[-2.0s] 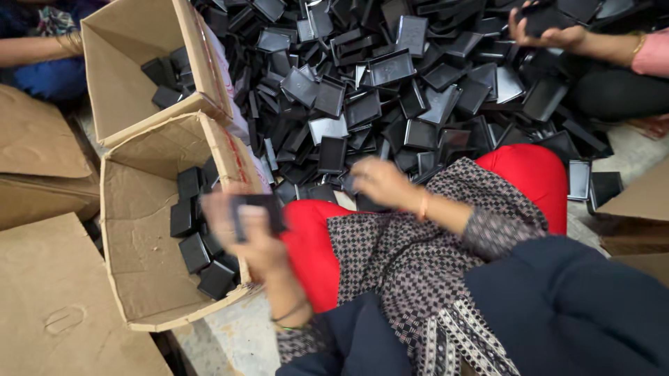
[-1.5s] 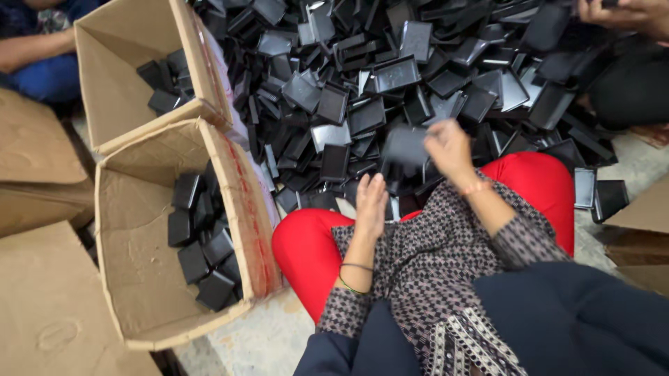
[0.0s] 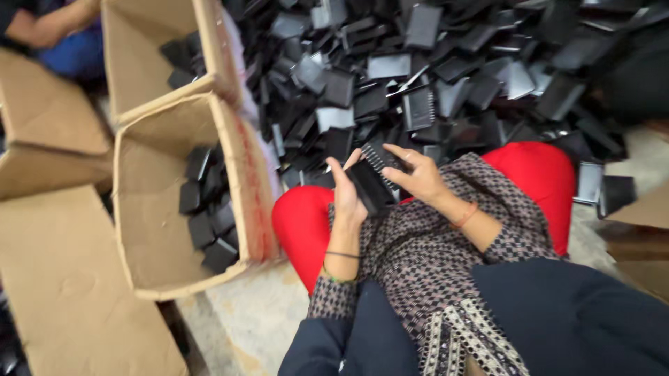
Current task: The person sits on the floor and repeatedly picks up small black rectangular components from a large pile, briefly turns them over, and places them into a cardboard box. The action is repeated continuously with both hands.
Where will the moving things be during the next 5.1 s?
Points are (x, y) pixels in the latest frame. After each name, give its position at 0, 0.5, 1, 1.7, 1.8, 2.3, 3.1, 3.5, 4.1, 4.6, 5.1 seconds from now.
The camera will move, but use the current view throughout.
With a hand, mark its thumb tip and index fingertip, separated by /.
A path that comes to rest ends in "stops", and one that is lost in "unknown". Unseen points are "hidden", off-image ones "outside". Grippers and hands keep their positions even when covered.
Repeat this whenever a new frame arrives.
black plastic case half: (367, 190) (372, 190) (366, 199) (365, 204) (367, 206) (354, 199) (340, 194) (190, 196) (223, 217) stops
black slotted case half: (383, 167) (378, 182) (369, 190) (369, 193) (372, 197) (370, 191) (349, 190) (189, 191) hidden hidden hidden
black plastic case half: hidden hidden hidden hidden hidden hidden hidden (416, 102) (339, 171) (357, 185) (352, 195)
black plastic case half: hidden hidden hidden hidden hidden hidden hidden hidden (364, 100) (371, 153) (363, 183)
left hand: (332, 162)/(364, 151) (331, 164)/(359, 152) (329, 170)/(360, 165) (335, 172)/(361, 169) (337, 174)/(360, 170) (329, 174)/(349, 160) (315, 175)/(337, 174) (189, 198)/(169, 215) (333, 152)/(329, 144) (363, 153)/(373, 152) (320, 166)/(344, 155)
right hand: (382, 179)/(383, 149) (385, 193)/(379, 168) (374, 206)/(368, 181) (376, 209)/(368, 185) (373, 212)/(365, 187) (379, 202)/(371, 175) (366, 211)/(364, 189) (403, 146)/(405, 136) (366, 149)/(362, 136) (383, 157)/(383, 136) (368, 202)/(364, 171)

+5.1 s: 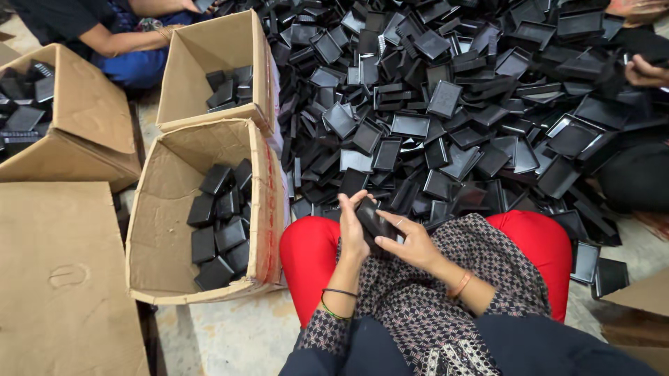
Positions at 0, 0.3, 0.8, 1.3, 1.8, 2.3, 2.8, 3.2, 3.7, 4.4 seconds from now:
black plastic case half: (374, 227) (378, 227) (356, 232) (198, 175) (198, 175) (198, 175) (198, 175) (198, 175) (198, 175) hidden
black plastic case half: (378, 221) (376, 225) (356, 233) (183, 198) hidden hidden hidden hidden hidden hidden
black plastic case half: hidden hidden hidden (392, 154) (338, 209) (343, 208) (363, 217) (341, 228) (208, 177) (208, 177)
black plastic case half: hidden hidden hidden hidden (348, 156) (382, 152) (363, 214) (340, 228) (189, 228) hidden
black plastic case half: hidden hidden hidden hidden hidden hidden (384, 170) (384, 170) (391, 166) (349, 212)
left hand: (340, 199)/(362, 194) (376, 212)/(363, 196) (356, 225)/(346, 198) (319, 192)/(309, 185) (321, 182)/(318, 180) (313, 183)/(335, 178) (345, 201)/(345, 190) (336, 215)/(325, 195) (306, 199)/(313, 194) (342, 190)/(338, 184)
right hand: (380, 240)/(381, 211) (381, 248)/(382, 219) (369, 238)/(365, 228) (388, 173)/(389, 167) (354, 161)/(339, 146) (378, 177)/(380, 153) (367, 235)/(365, 210) (353, 232)/(349, 221) (385, 184)/(387, 178) (375, 179)/(378, 173)

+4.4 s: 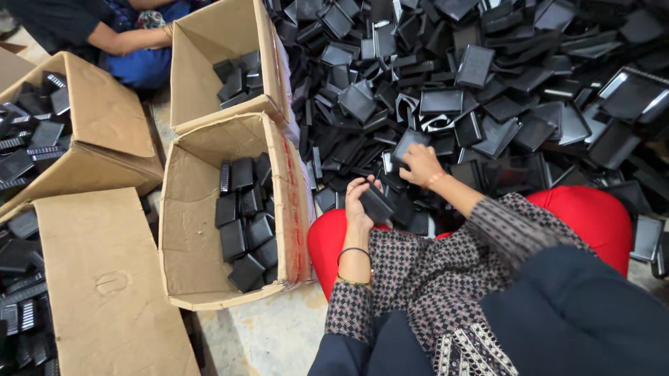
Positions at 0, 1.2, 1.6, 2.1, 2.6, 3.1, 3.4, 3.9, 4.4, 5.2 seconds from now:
black plastic case half: (376, 204) (400, 218) (326, 208) (240, 219) (240, 219) (240, 219) (240, 219) (240, 219) hidden hidden
black plastic case half: (410, 148) (397, 212) (323, 205) (231, 220) hidden hidden hidden hidden hidden hidden
black plastic case half: hidden hidden hidden (422, 220) (393, 207) (424, 218) (416, 214) (405, 226) (217, 200) (217, 200)
black plastic case half: hidden hidden hidden hidden (458, 168) (438, 205) (419, 212) (405, 227) (213, 205) hidden
left hand: (367, 180)/(362, 174) (399, 208)/(379, 184) (316, 208)/(311, 187) (407, 187)/(397, 175) (381, 178)/(382, 178) (402, 184)/(409, 177) (380, 189)/(399, 177) (406, 217)/(394, 189) (349, 179)/(315, 170) (398, 174)/(405, 175)
right hand: (401, 165)/(404, 159) (414, 232)/(408, 207) (395, 212)/(394, 199) (429, 203)/(434, 202) (451, 169)/(463, 169) (426, 223)/(431, 196) (418, 235)/(418, 203) (416, 232)/(410, 219) (423, 181)/(441, 184) (475, 135)/(483, 126)

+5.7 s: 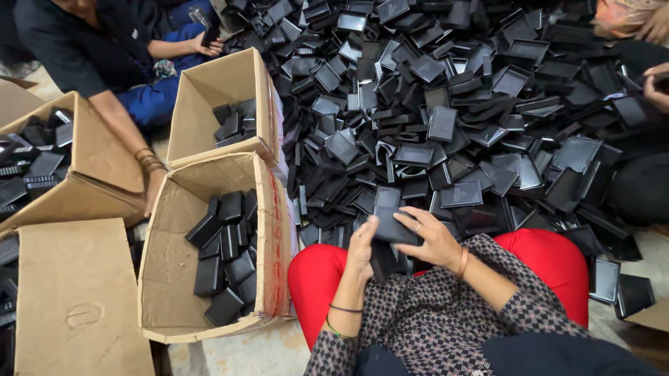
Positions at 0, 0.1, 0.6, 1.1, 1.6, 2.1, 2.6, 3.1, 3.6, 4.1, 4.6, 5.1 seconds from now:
black plastic case half: (380, 259) (377, 249) (384, 250) (221, 228) (209, 268) (209, 268) (209, 268) (209, 268) (209, 268) (209, 268) hidden hidden
black slotted case half: (397, 226) (397, 222) (387, 250) (224, 221) hidden hidden hidden hidden hidden hidden hidden hidden
black plastic case half: hidden hidden hidden (430, 150) (372, 208) (361, 218) (364, 222) (386, 258) (379, 256) (377, 272) (210, 225) hidden
black slotted case half: hidden hidden hidden hidden hidden hidden (418, 169) (391, 222) (382, 254) (377, 272) (210, 225) hidden
left hand: (369, 220)/(379, 220) (357, 219)/(374, 215) (348, 223)/(374, 226) (246, 216)/(218, 227) (355, 197)/(358, 192) (352, 202)/(350, 197) (352, 198)/(348, 193) (378, 223)/(385, 224) (342, 229)/(365, 220) (354, 242)/(360, 252) (298, 283)/(292, 280) (276, 337)/(277, 333)
right hand: (399, 245)/(399, 213) (393, 244)/(396, 215) (396, 274)/(397, 243) (410, 167)/(411, 161) (385, 206)/(387, 199) (384, 138)/(373, 107) (421, 194)/(425, 178) (407, 238)/(409, 223) (382, 277)/(383, 246) (390, 287)/(389, 263) (392, 276)/(386, 270) (395, 273)/(392, 265)

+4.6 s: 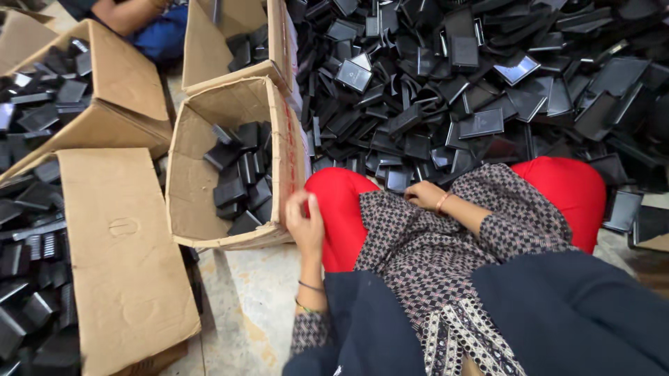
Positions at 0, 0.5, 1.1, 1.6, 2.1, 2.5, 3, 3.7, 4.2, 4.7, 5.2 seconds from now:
black slotted case half: hidden hidden hidden hidden hidden hidden hidden hidden (392, 115) (387, 143) (383, 165)
left hand: (310, 196)/(304, 194) (290, 242)/(290, 241) (294, 217)/(296, 213) (344, 166)/(345, 166) (395, 152)/(390, 155) (417, 194)/(411, 189) (417, 179)/(402, 171) (374, 142)/(370, 137) (331, 130)/(356, 127) (354, 130)/(382, 130) (346, 140)/(375, 139)
right hand: (402, 201)/(396, 196) (405, 197)/(402, 191) (412, 199)/(413, 191) (428, 171)/(425, 162) (430, 132)/(437, 114) (436, 191)/(440, 188) (440, 179)/(441, 178) (382, 151)/(384, 149) (393, 133)/(388, 108) (392, 152)/(396, 140) (386, 176)/(386, 161)

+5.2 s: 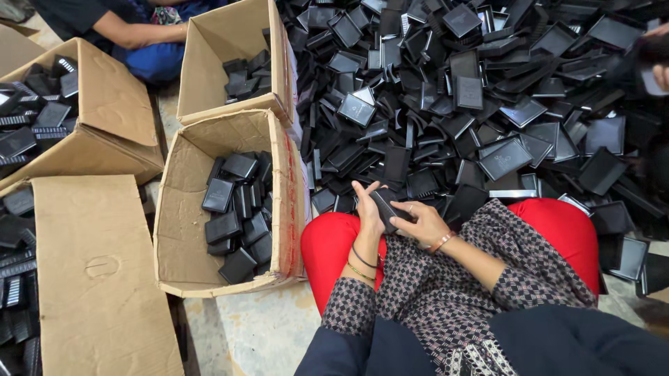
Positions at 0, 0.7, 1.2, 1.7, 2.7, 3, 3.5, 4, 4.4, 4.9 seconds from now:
black plastic case half: (389, 211) (393, 223) (239, 224) stops
black slotted case half: (391, 209) (392, 224) (234, 213) hidden hidden hidden hidden hidden hidden hidden
black plastic case half: hidden hidden (422, 185) (361, 192) (383, 209) (394, 208) (376, 230) (238, 192) stops
black plastic case half: hidden hidden hidden (384, 172) (398, 203) (399, 208) (379, 229) (243, 194) hidden hidden
black plastic case half: hidden hidden hidden hidden hidden hidden hidden (393, 176) (368, 194) (374, 193)
left hand: (352, 180)/(381, 178) (368, 196)/(362, 208) (365, 166)/(350, 162) (364, 168)/(353, 163) (364, 181)/(380, 177) (380, 190)/(382, 180) (379, 218)/(371, 198) (346, 166)/(353, 183) (345, 166)/(346, 163) (345, 167)/(367, 165)
right hand: (394, 221)/(394, 203) (405, 244)/(407, 231) (424, 193)/(420, 187) (380, 159)/(387, 162) (398, 215)/(401, 189) (398, 224)/(399, 197) (396, 236)/(390, 231) (392, 187)/(395, 181) (388, 162)/(391, 146) (394, 176)/(401, 159)

